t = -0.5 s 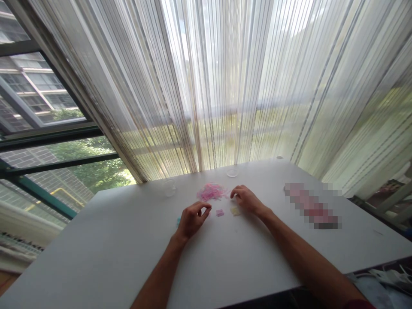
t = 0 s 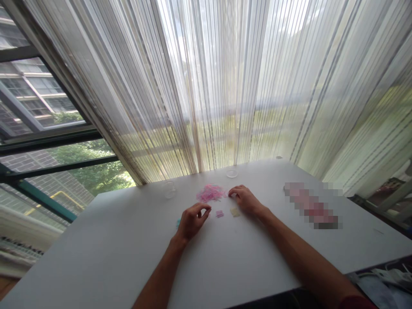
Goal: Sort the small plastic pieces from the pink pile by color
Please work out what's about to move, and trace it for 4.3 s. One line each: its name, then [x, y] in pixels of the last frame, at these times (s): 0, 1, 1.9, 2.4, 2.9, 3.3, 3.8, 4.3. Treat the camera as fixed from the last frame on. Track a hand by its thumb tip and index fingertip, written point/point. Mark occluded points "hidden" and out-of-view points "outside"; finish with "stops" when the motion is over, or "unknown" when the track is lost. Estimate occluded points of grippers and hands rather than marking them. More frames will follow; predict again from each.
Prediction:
small teal plastic piece: [228, 195] [216, 208] [213, 219] [213, 220] [212, 219] [201, 212] [182, 215] [177, 225]
left hand: [209, 211]/[210, 210] [212, 212]/[213, 209] [210, 221]/[211, 220] [210, 222]/[211, 217] [209, 222]/[211, 220] [199, 216]/[201, 215] [182, 217]/[181, 216] [177, 224]/[174, 231]
right hand: [237, 196]/[228, 197] [218, 209]/[218, 210] [218, 220]/[217, 222] [216, 220]/[215, 221] [217, 221]/[216, 222] [218, 219]/[216, 217] [224, 207]/[223, 209] [224, 209]/[223, 211]

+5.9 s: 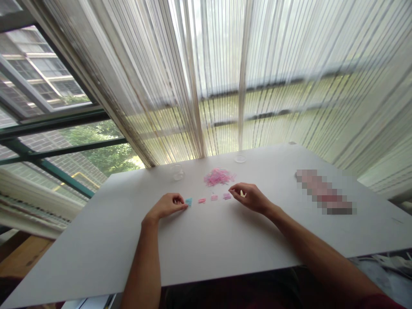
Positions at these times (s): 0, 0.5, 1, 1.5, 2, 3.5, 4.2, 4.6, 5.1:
left hand: [188, 206]/[183, 206] [190, 206]/[189, 200] [189, 191]/[187, 191] [207, 181]/[210, 177] [205, 184]/[205, 183] [204, 187]/[207, 185] [205, 187]/[203, 187] [204, 186]/[204, 187] [206, 180]/[206, 180]
right hand: [231, 192]/[230, 195] [232, 191]/[231, 194] [242, 177]/[241, 180] stops

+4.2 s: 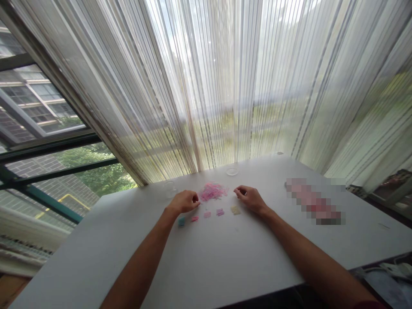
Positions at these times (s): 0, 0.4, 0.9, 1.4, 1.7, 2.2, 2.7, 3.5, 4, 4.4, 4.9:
small pink plastic piece: hidden hidden [201, 194] [203, 196] [211, 215] [205, 212] [212, 216] [209, 217] stops
left hand: [199, 203]/[197, 203] [198, 202]/[197, 203] [199, 195]/[199, 195] [203, 198]/[204, 196] [209, 218]/[211, 214] [204, 216]/[204, 211] [210, 219]/[212, 217] [207, 220]/[208, 218] [203, 219]/[204, 218] stops
right hand: [236, 190]/[235, 194] [236, 190]/[235, 194] [235, 190]/[234, 194] [234, 190]/[233, 193] [215, 218]/[213, 214] [218, 212]/[217, 213] [216, 218]/[215, 218] [217, 218]/[215, 216] [230, 195]/[228, 196] stops

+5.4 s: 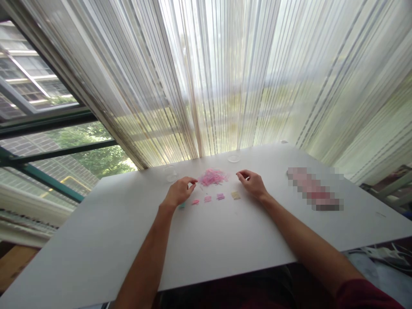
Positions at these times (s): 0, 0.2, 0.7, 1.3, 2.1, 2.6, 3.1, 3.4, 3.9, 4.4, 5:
small pinkish-purple plastic piece: hidden [200, 186] [202, 186] [214, 201] [215, 200] [215, 200] [222, 192] [221, 193] [217, 200] [223, 200] [223, 200]
left hand: [194, 186]/[197, 183] [199, 187]/[200, 187] [201, 188]/[202, 188] [211, 204]/[211, 203] [212, 204]/[213, 202] [212, 204]/[212, 202] [201, 200]/[201, 200] [202, 201]/[203, 201] [213, 203]/[215, 203] stops
right hand: [238, 175]/[237, 177] [238, 175]/[236, 177] [234, 177]/[233, 179] [219, 203]/[218, 202] [220, 203]/[218, 203] [221, 203]/[219, 202] [224, 194]/[223, 195] [224, 194]/[223, 196] [222, 200]/[221, 202] [226, 199]/[225, 201] [228, 200]/[224, 201]

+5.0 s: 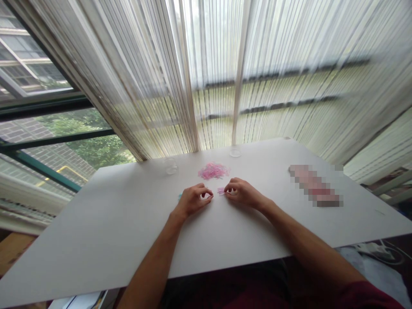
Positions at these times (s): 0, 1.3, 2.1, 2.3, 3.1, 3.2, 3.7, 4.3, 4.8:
small pink plastic piece: hidden hidden hidden [214, 167] [209, 164] [209, 164] [214, 177] [218, 189] [220, 191]
left hand: [210, 197]/[212, 197] [199, 177]/[201, 170] [210, 169]/[216, 162] [212, 167]/[214, 168] [208, 165]/[208, 166] [208, 166]/[208, 167] [214, 178]/[214, 180] [217, 189]/[218, 190] [217, 204]/[217, 202]
right hand: [228, 194]/[225, 194] [239, 172]/[235, 172] [237, 173]/[234, 174] [237, 174]/[233, 174] [237, 175]/[233, 174] [237, 174]/[233, 174] [224, 184]/[223, 175] [221, 188]/[220, 189] [223, 194]/[220, 194]

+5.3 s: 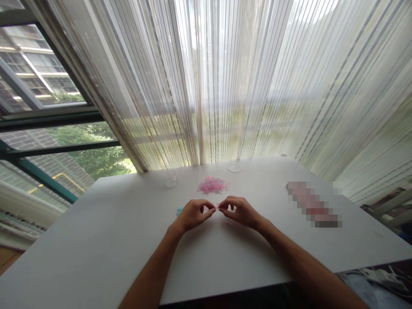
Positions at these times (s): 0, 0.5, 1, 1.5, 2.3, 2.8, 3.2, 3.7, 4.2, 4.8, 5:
small pink plastic piece: [217, 209] [205, 201] [207, 208] stops
left hand: [215, 210]/[215, 211] [205, 202]/[204, 201] [205, 208]/[204, 207] [205, 210]/[205, 208] [207, 209]/[205, 207] [208, 208]/[209, 205] [206, 213]/[210, 206] [201, 208]/[208, 203] stops
right hand: [221, 209]/[219, 210] [224, 206]/[221, 206] [224, 204]/[222, 205] [224, 204]/[222, 205] [224, 214]/[221, 215] [226, 215]/[220, 217] [224, 217]/[217, 217] [217, 215]/[212, 217] [215, 215]/[206, 214] stops

